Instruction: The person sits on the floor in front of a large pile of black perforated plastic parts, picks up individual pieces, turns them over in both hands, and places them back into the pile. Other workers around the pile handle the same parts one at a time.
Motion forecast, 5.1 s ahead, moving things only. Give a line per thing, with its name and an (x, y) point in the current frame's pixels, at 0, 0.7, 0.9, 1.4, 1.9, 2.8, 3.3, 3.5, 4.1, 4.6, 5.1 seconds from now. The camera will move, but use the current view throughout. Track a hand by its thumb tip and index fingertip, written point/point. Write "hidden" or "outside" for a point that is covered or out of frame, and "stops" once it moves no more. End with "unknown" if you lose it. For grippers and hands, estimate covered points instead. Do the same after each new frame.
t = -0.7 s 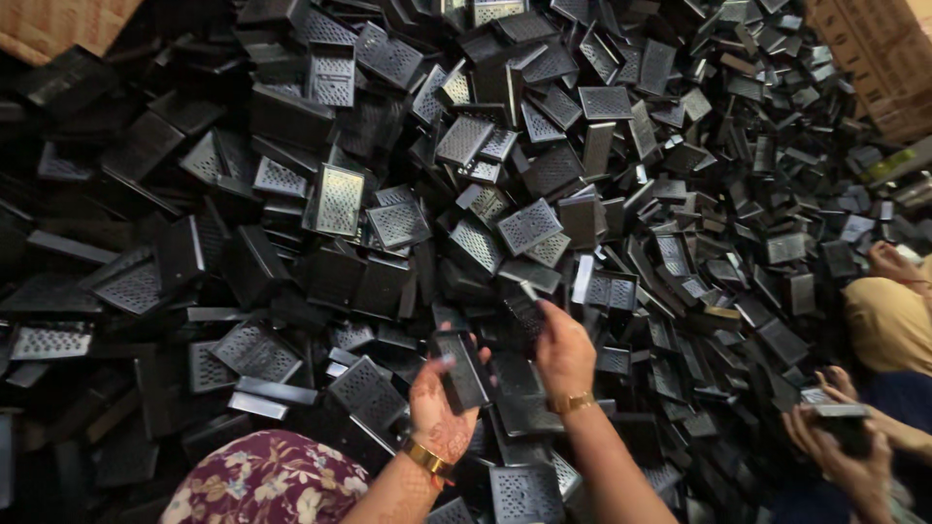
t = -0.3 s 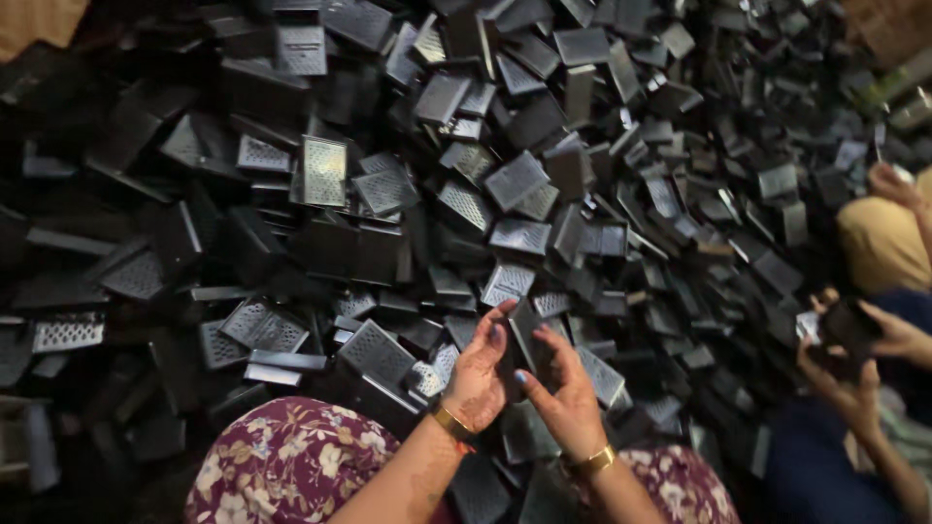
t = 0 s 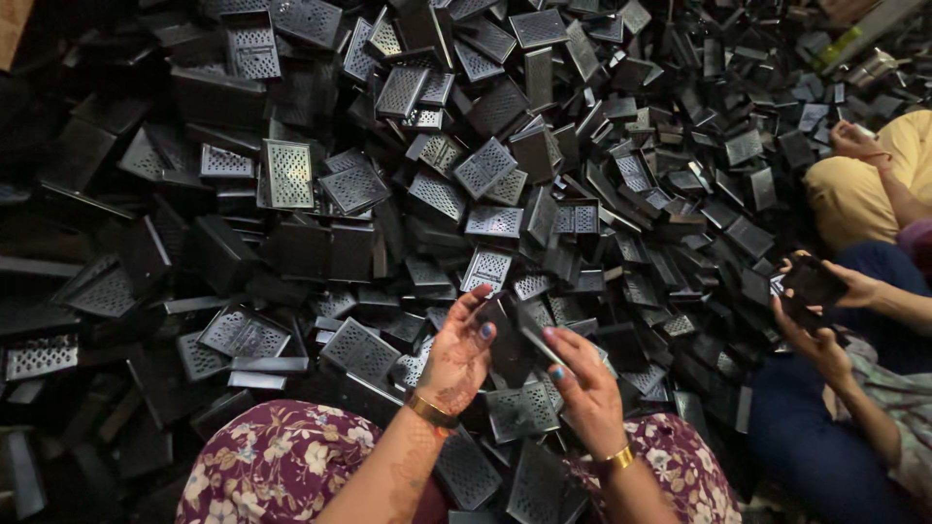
black plastic case half: (502, 341) (515, 342) (518, 343) (521, 362) hidden hidden hidden hidden hidden hidden hidden
black plastic case half: hidden hidden hidden hidden hidden (450, 353) (452, 354) (462, 351) (460, 334) stops
black plastic case half: hidden hidden hidden hidden hidden hidden (601, 180) (591, 249) (521, 293) (482, 297) (486, 294)
left hand: (493, 324)/(491, 285) (515, 362)/(513, 304) (519, 370)/(519, 314) (507, 344)/(509, 326) (483, 341)/(508, 325) (415, 321)/(441, 300) (415, 322)/(435, 302) (435, 321)/(446, 301) (422, 295)/(441, 296) (430, 290)/(452, 294) (442, 293)/(446, 287)
right hand: (547, 370)/(547, 333) (551, 380)/(547, 348) (541, 381)/(541, 346) (546, 380)/(551, 349) (586, 304)/(589, 284) (591, 199)/(620, 165) (594, 185)/(612, 160) (585, 255)/(606, 227) (517, 288)/(526, 275) (484, 298)/(485, 277) (508, 287)/(508, 275)

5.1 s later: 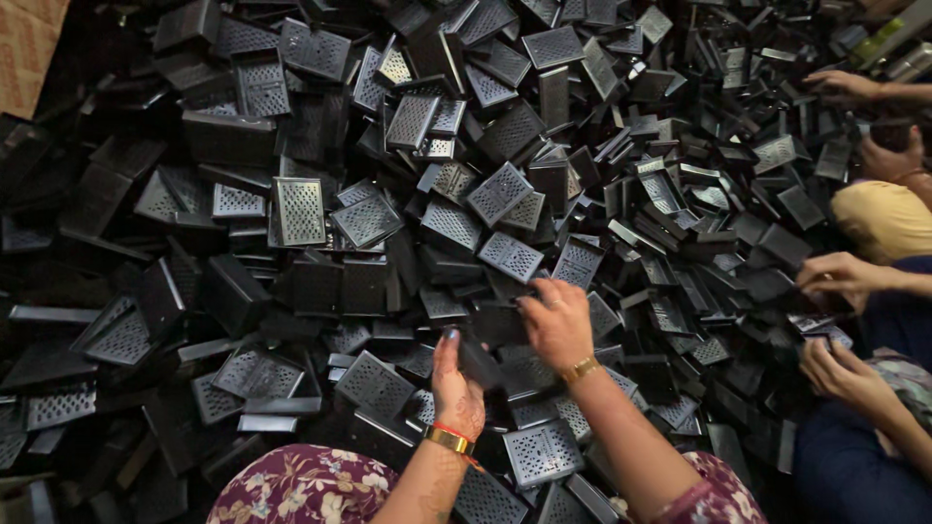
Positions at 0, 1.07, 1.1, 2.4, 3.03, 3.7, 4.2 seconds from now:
black plastic case half: (479, 362) (523, 371) (519, 371) hidden hidden hidden hidden
black plastic case half: (502, 322) (549, 362) (548, 378) hidden hidden hidden hidden
black plastic case half: hidden hidden hidden (579, 328) (487, 365) (516, 362) (525, 382)
black plastic case half: hidden hidden hidden hidden (571, 335) (530, 362) (534, 371)
left hand: (456, 324)/(460, 316) (522, 398)/(516, 350) (519, 396)/(514, 348) (509, 364)/(509, 326) (463, 334)/(484, 313) (530, 382)/(507, 327) (515, 351)/(511, 335)
right hand: (525, 313)/(525, 301) (574, 416)/(565, 382) (571, 417)/(561, 384) (592, 355)/(600, 345) (592, 355)/(582, 307) (541, 394)/(540, 355) (543, 414)/(545, 387)

